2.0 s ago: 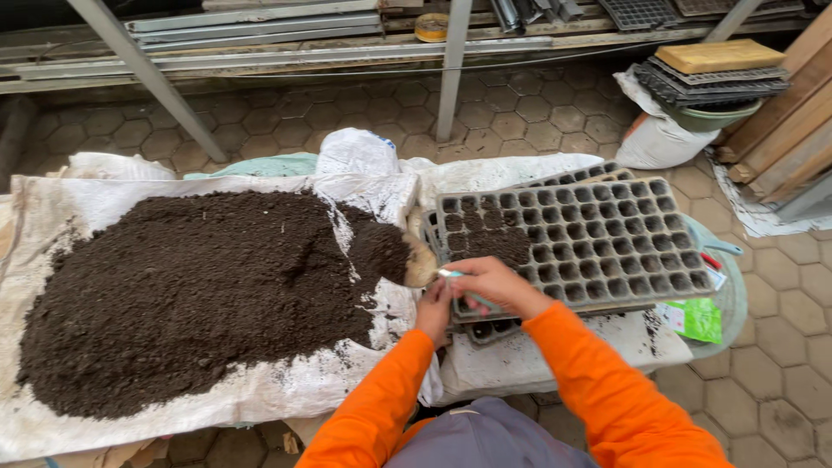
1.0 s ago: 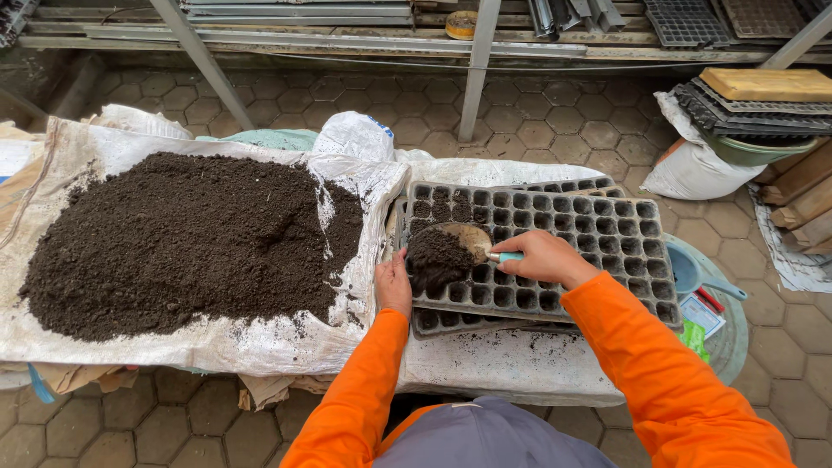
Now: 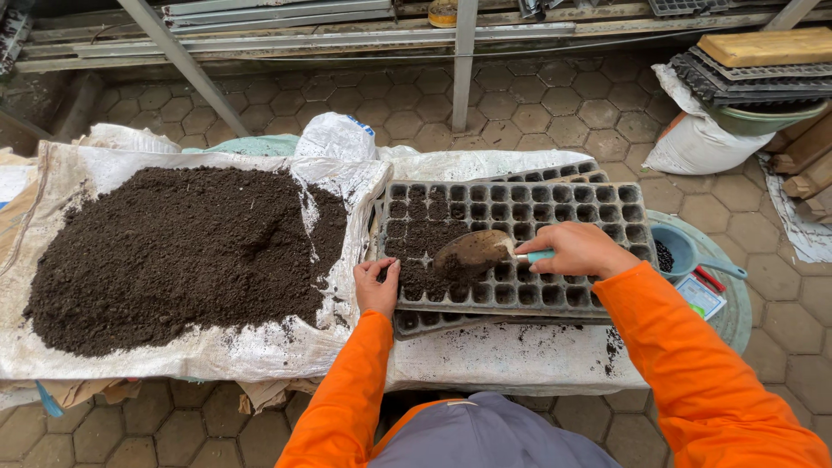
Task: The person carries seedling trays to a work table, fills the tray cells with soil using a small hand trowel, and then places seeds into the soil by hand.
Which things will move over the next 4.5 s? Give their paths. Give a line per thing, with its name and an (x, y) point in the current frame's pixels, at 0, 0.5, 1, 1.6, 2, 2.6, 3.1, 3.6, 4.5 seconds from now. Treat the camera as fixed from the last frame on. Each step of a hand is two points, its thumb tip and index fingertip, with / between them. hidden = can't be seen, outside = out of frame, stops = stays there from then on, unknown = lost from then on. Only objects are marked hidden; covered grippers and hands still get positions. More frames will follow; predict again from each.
small hand trowel with teal handle: (489, 248) (541, 225) (317, 228) (305, 265) (304, 265) (307, 248) (487, 224) (504, 209) (512, 227)
left hand: (397, 264)/(392, 262) (378, 263)/(379, 255) (388, 273)/(394, 268) (394, 280)/(400, 273) (396, 282)/(402, 275) (387, 272)/(394, 275) (381, 251)/(388, 261) stops
right hand: (533, 272)/(517, 252) (581, 257)/(569, 233) (348, 246)/(346, 235) (313, 271)/(325, 274) (315, 268)/(326, 276) (331, 257)/(339, 271) (498, 243)/(501, 244) (513, 230)/(520, 231) (534, 257)/(537, 245)

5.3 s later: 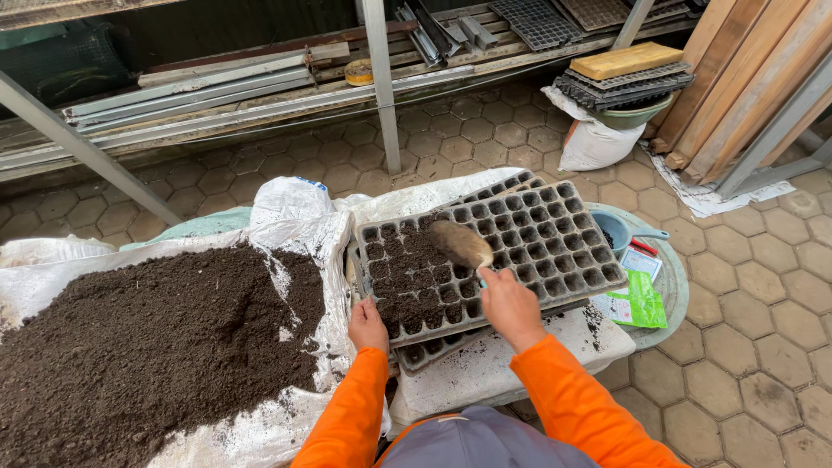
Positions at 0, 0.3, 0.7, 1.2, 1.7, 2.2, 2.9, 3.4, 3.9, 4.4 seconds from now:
small hand trowel with teal handle: (471, 250) (441, 241) (459, 230) (405, 312) (467, 286) (424, 308) (451, 296) (478, 307) (494, 308) (401, 240)
left hand: (369, 300)/(372, 302) (370, 301)/(373, 303) (370, 299)/(373, 302) (349, 302)/(369, 303) (383, 296)/(378, 298) (349, 301)/(372, 298) (388, 311)/(374, 301) (382, 309)/(373, 305) stops
right hand: (485, 290)/(484, 270) (459, 281)/(457, 262) (471, 260)/(471, 246) (436, 352)/(430, 330) (488, 331)/(489, 306) (468, 336)/(452, 322) (486, 328)/(474, 307) (519, 344)/(506, 323) (536, 337)/(523, 317) (446, 267)/(435, 251)

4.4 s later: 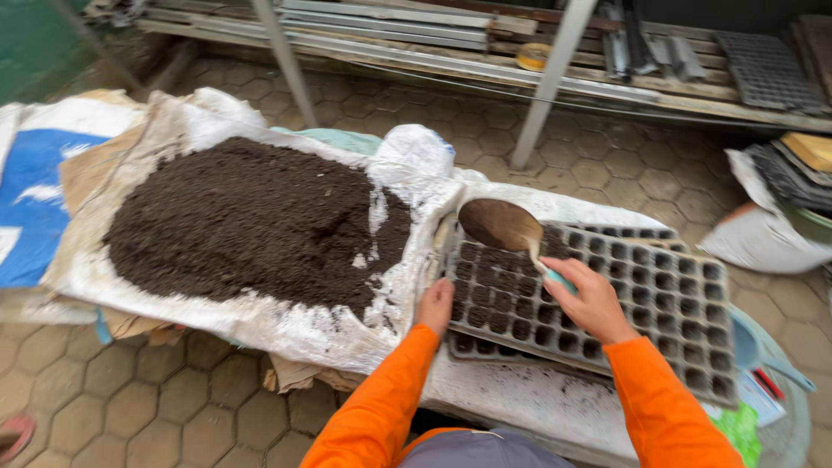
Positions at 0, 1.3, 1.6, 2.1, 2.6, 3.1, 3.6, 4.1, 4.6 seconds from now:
small hand trowel with teal handle: (515, 234) (368, 253) (409, 253) (532, 235) (531, 235) (531, 277) (608, 260) (568, 246) (547, 268)
left hand: (448, 285)/(447, 282) (474, 319)/(477, 297) (456, 292)/(455, 287) (459, 279)/(451, 266) (458, 278)/(450, 264) (458, 278)/(452, 266) (456, 267)/(451, 268) stops
right hand: (547, 282)/(543, 260) (382, 263)/(383, 264) (440, 272)/(434, 267) (547, 260)/(553, 247) (551, 255)/(555, 247) (565, 307)/(558, 298) (615, 300)/(624, 285) (575, 285)/(582, 269) (572, 313)/(575, 291)

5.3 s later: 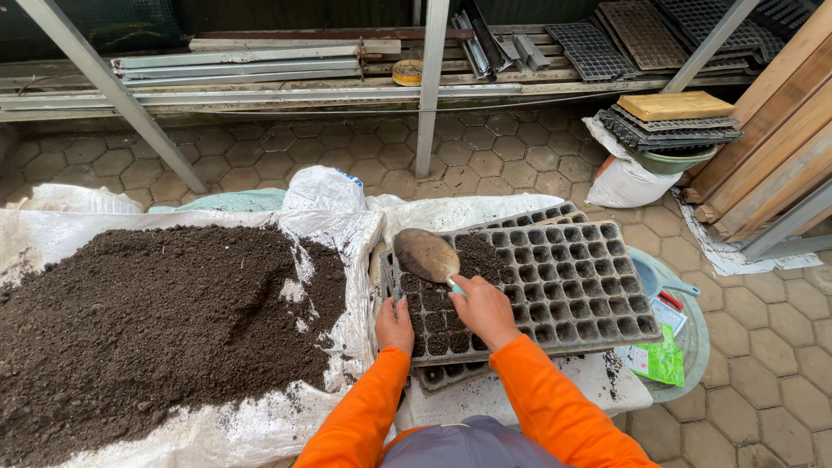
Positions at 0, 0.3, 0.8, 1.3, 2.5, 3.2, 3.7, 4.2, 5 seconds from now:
small hand trowel with teal handle: (435, 263) (473, 263) (431, 246) (497, 255) (500, 264) (459, 259) (536, 276) (309, 287) (291, 339)
left hand: (401, 300)/(398, 299) (405, 300)/(400, 300) (402, 299)/(397, 298) (403, 300)/(398, 299) (398, 301)/(393, 301) (398, 304)/(393, 302) (396, 307)/(397, 304) (418, 351)/(422, 337) (416, 365)/(418, 356)
right hand: (453, 294)/(455, 279) (486, 294)/(491, 279) (441, 273)/(444, 261) (508, 280)/(511, 268) (518, 293)/(518, 279) (483, 271)/(481, 264) (555, 293)/(559, 282) (330, 303)/(334, 298) (307, 353)/(310, 347)

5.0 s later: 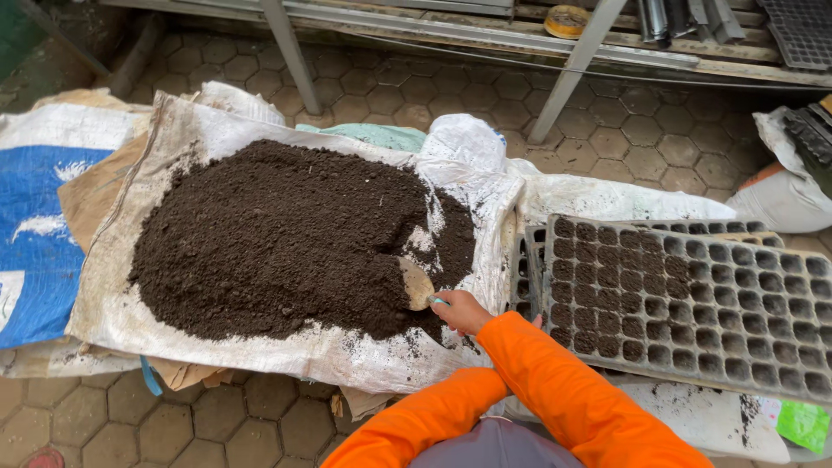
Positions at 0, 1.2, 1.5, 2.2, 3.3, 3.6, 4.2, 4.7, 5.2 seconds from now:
small hand trowel with teal handle: (419, 287) (692, 343) (711, 339) (723, 337) (741, 320) (691, 348) (678, 304) (613, 320) (617, 316)
left hand: (539, 346)/(538, 337) (533, 271)/(523, 263) (531, 270)/(521, 264) (531, 270)/(520, 264) (521, 274)/(510, 269) (526, 273)/(514, 269) (531, 274)/(521, 272) (523, 275)/(528, 279) (523, 280)/(528, 278)
right hand: (435, 305)/(432, 300) (703, 380)/(706, 365) (719, 384)/(720, 368) (746, 394)/(746, 369) (764, 363)/(761, 342) (735, 392)/(724, 367) (692, 347)/(692, 329) (633, 367)/(634, 347) (645, 371)/(644, 347)

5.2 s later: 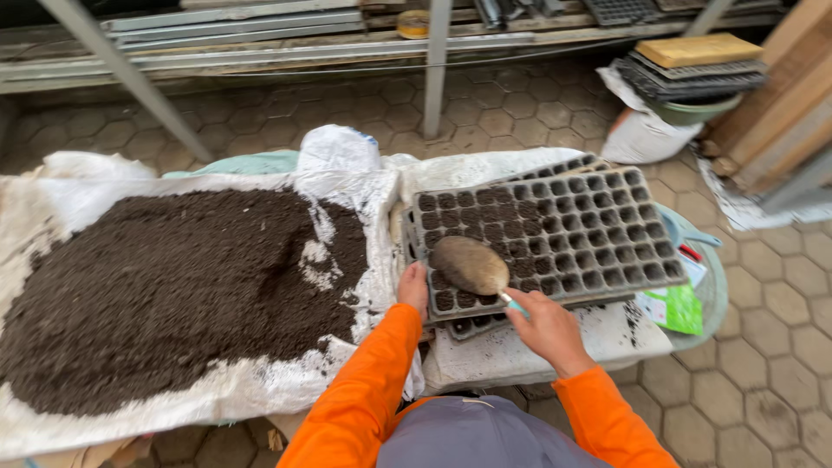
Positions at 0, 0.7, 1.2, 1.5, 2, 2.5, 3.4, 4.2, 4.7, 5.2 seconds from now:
small hand trowel with teal handle: (480, 272) (340, 303) (335, 299) (355, 283) (548, 244) (566, 210) (572, 206) (558, 205) (586, 208) (569, 209)
left hand: (420, 265)/(426, 262) (452, 315)/(447, 294) (447, 317)/(444, 305) (438, 306)/(435, 299) (423, 258)/(411, 257) (424, 259)/(408, 257) (422, 259)/(407, 258) stops
right hand: (511, 311)/(509, 292) (358, 304)/(366, 306) (350, 303)/(349, 301) (388, 296)/(379, 291) (560, 271)/(559, 258) (574, 234)/(578, 220) (582, 236)/(584, 221) (568, 238)/(572, 224) (590, 246)/(594, 231) (575, 247)/(582, 232)

